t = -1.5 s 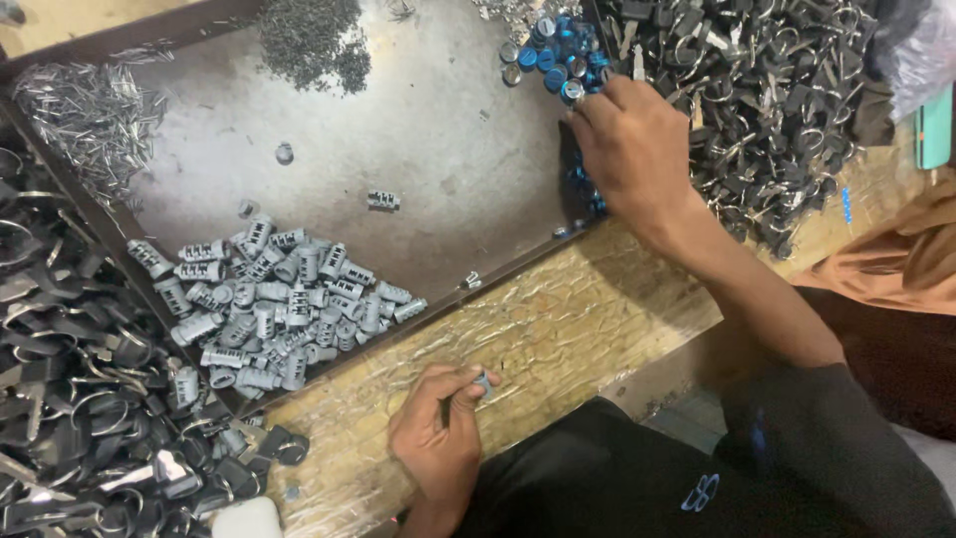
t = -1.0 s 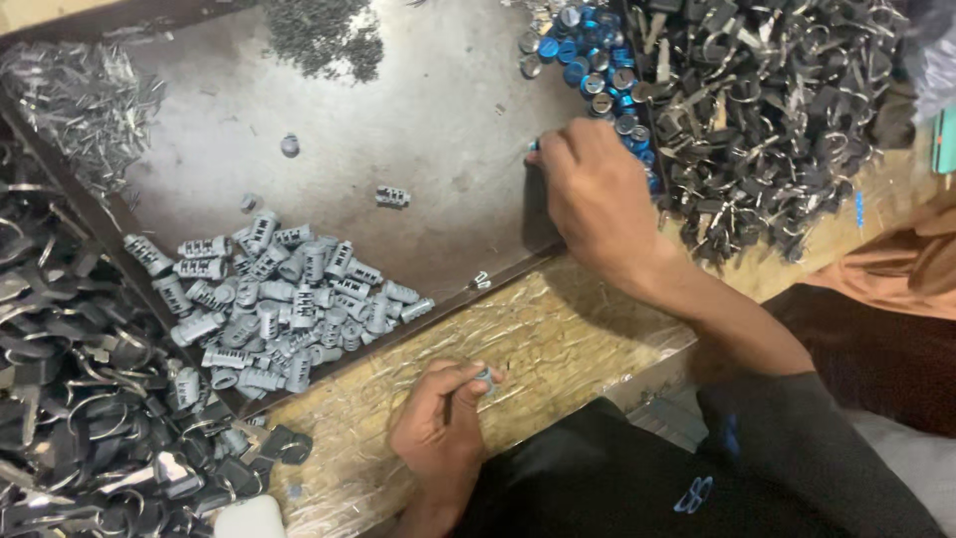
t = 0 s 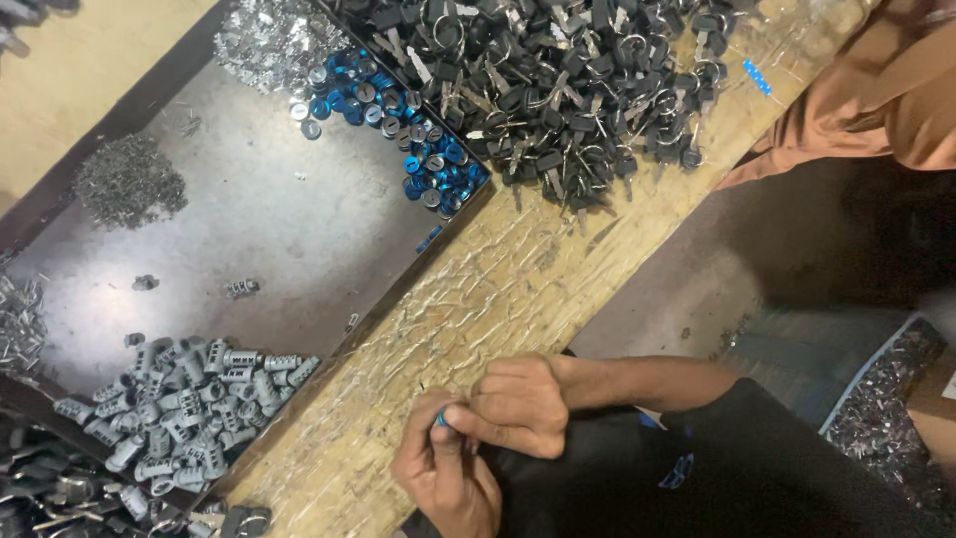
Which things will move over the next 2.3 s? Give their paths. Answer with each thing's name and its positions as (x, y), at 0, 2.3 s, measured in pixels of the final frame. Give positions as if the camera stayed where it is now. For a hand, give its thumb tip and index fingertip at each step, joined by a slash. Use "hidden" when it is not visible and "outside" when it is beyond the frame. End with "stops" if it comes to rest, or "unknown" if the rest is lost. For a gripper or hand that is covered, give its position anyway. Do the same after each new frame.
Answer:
grey lock cylinder: (442, 427) (396, 401)
blue metal lock cap: (442, 418) (398, 393)
left hand: (446, 403)/(456, 389) (396, 392)/(399, 383)
right hand: (465, 425)/(453, 403) (638, 136)/(640, 76)

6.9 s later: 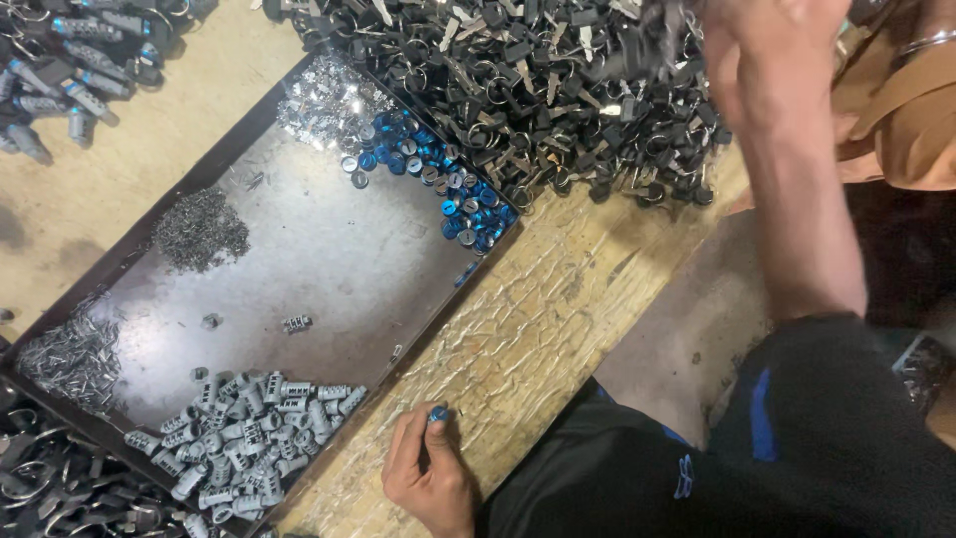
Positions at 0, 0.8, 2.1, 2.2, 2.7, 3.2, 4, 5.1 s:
grey lock cylinder: (438, 420) (445, 445) (440, 395) (426, 402) stops
blue metal lock cap: (439, 412) (450, 441) (446, 389) (437, 391) stops
left hand: (436, 413)/(438, 407) (439, 444)/(440, 435) (467, 414)/(452, 398) (453, 419)/(440, 411) (470, 427)/(477, 411) (442, 416)/(437, 415) (446, 418)/(452, 417) (454, 420)/(455, 421)
right hand: outside (494, 443)/(494, 432) (434, 208)/(419, 195) (408, 204)/(396, 192) (459, 406)/(438, 401) (305, 254)/(286, 251) (462, 389)/(464, 398) (328, 191)/(295, 182)

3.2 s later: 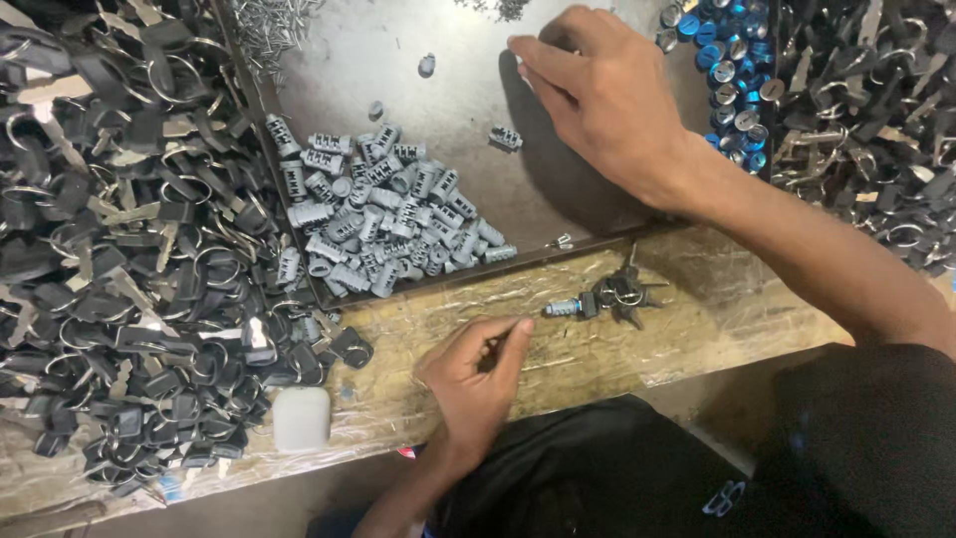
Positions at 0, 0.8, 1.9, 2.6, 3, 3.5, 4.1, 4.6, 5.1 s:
grey lock cylinder: hidden hidden hidden hidden hidden hidden hidden (406, 138) (556, 319)
left hand: (523, 323)/(519, 319) (554, 333)/(559, 336) (522, 333)/(521, 334) (526, 336)/(525, 337) (530, 326)/(539, 329) (539, 337)/(549, 330) (517, 335)/(526, 330) (521, 335)/(524, 337) (509, 332)/(527, 346)
right hand: (535, 75)/(523, 56) (596, 320)/(579, 327) (597, 28)/outside outside (576, 305)/(587, 294) (564, 338)/(584, 337) (539, 347)/(530, 324) (426, 134)/(376, 107) (568, 316)/(568, 295)

